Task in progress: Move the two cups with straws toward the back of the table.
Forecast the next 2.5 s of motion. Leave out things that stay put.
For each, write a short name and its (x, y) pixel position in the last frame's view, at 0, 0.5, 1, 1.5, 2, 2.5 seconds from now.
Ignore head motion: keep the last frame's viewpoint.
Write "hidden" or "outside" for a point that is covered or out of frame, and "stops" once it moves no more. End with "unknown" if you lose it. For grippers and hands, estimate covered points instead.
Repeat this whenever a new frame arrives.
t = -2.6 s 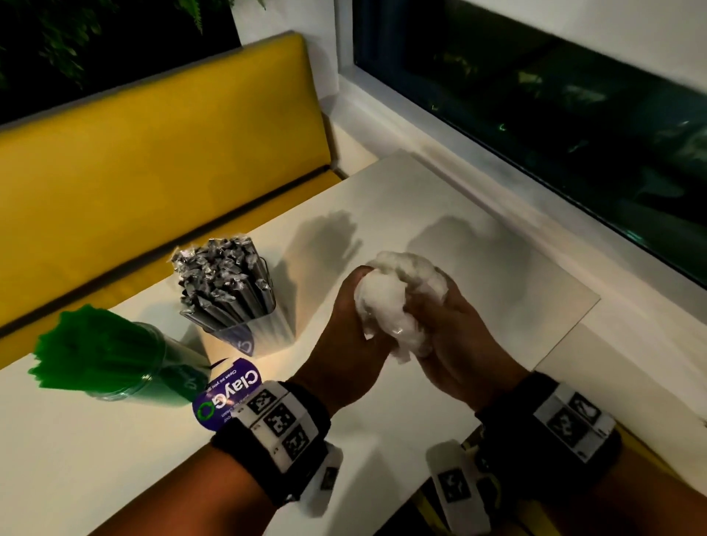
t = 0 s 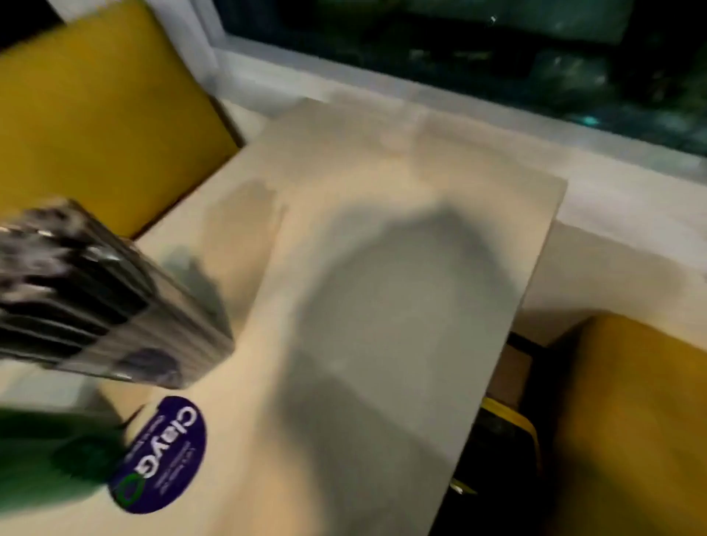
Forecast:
clear cup of green straws: (50, 455) (50, 455) (50, 455) (30, 416) outside outside
clear cup of wrapped black straws: (110, 304) (110, 304) (110, 304) (75, 290) (31, 213) (29, 210)

